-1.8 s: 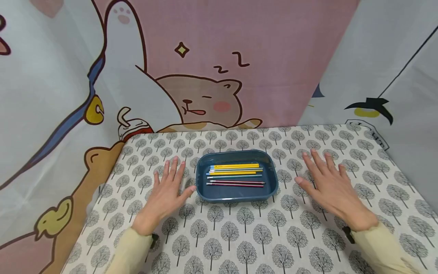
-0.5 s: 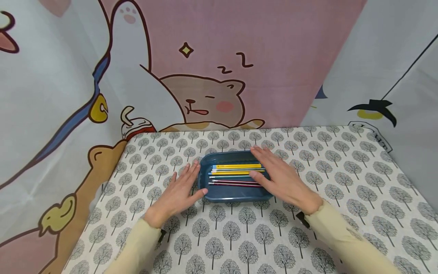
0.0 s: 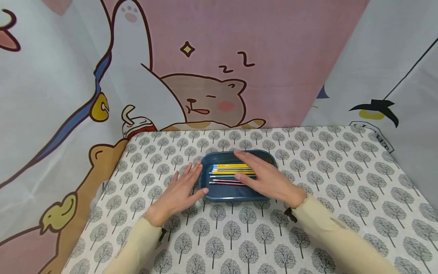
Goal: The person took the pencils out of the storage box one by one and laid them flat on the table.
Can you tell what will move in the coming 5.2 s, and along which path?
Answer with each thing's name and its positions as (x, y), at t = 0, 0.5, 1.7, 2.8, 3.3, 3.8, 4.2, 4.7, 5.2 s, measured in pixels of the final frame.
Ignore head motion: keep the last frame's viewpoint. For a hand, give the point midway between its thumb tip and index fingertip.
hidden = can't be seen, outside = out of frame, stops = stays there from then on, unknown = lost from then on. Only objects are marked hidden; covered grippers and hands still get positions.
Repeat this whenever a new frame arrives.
red pencil with white eraser: (235, 181) (235, 181) (225, 180) (225, 180) (228, 183) (242, 175) (247, 170) (274, 167) (297, 164)
right hand: (240, 165) (228, 174) (225, 185) (231, 190) (232, 187) (234, 176) (243, 168) (268, 165) (290, 163)

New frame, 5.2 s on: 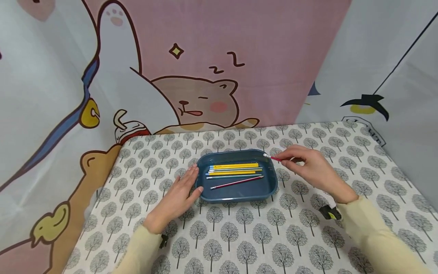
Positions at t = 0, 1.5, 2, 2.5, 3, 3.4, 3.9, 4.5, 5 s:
red pencil with white eraser: (289, 163) (305, 169) (305, 172) stops
right hand: (284, 161) (298, 169) (296, 172) (296, 172) (296, 172) (297, 169) (295, 158) (269, 161) (243, 168)

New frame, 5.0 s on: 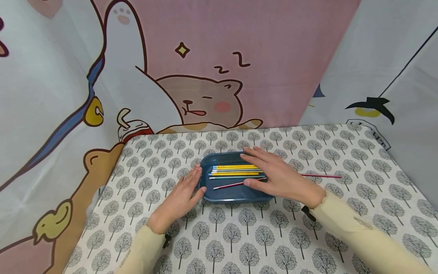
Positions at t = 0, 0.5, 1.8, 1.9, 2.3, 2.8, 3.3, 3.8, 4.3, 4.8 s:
red pencil with white eraser: (239, 183) (239, 183) (239, 183) (239, 183) (239, 183) (239, 183) (240, 183) (239, 182) (239, 175) (239, 166)
right hand: (248, 169) (231, 170) (220, 176) (219, 178) (223, 186) (224, 190) (225, 189) (223, 188) (220, 179) (220, 167)

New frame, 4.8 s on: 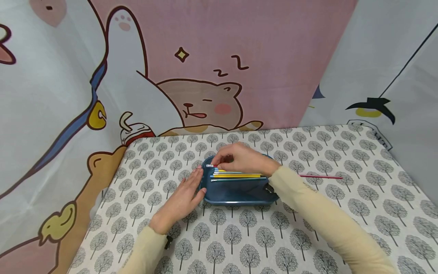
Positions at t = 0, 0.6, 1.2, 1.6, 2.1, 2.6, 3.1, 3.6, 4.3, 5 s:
red pencil with white eraser: (234, 167) (242, 160) (265, 160) (280, 162) (298, 167) (309, 172) (311, 174) stops
right hand: (220, 168) (227, 160) (252, 159) (268, 160) (284, 163) (296, 170) (302, 175) (300, 178) (297, 179) (295, 179)

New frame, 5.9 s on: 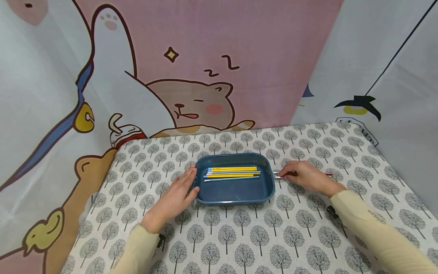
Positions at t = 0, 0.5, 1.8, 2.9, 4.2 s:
right hand: (287, 177) (287, 178) (290, 168) (255, 166) (212, 168)

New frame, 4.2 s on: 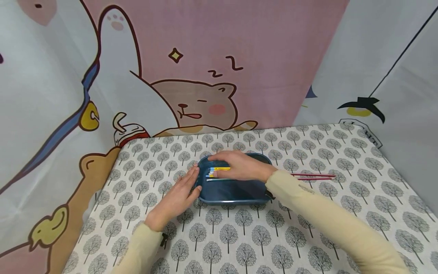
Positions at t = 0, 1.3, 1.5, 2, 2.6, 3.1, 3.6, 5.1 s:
teal pencil with white eraser: (231, 179) (231, 179) (231, 179) (232, 180) (233, 181) (234, 182) (234, 180) (233, 162)
right hand: (215, 167) (216, 177) (217, 179) (218, 182) (219, 183) (222, 184) (221, 181) (221, 158)

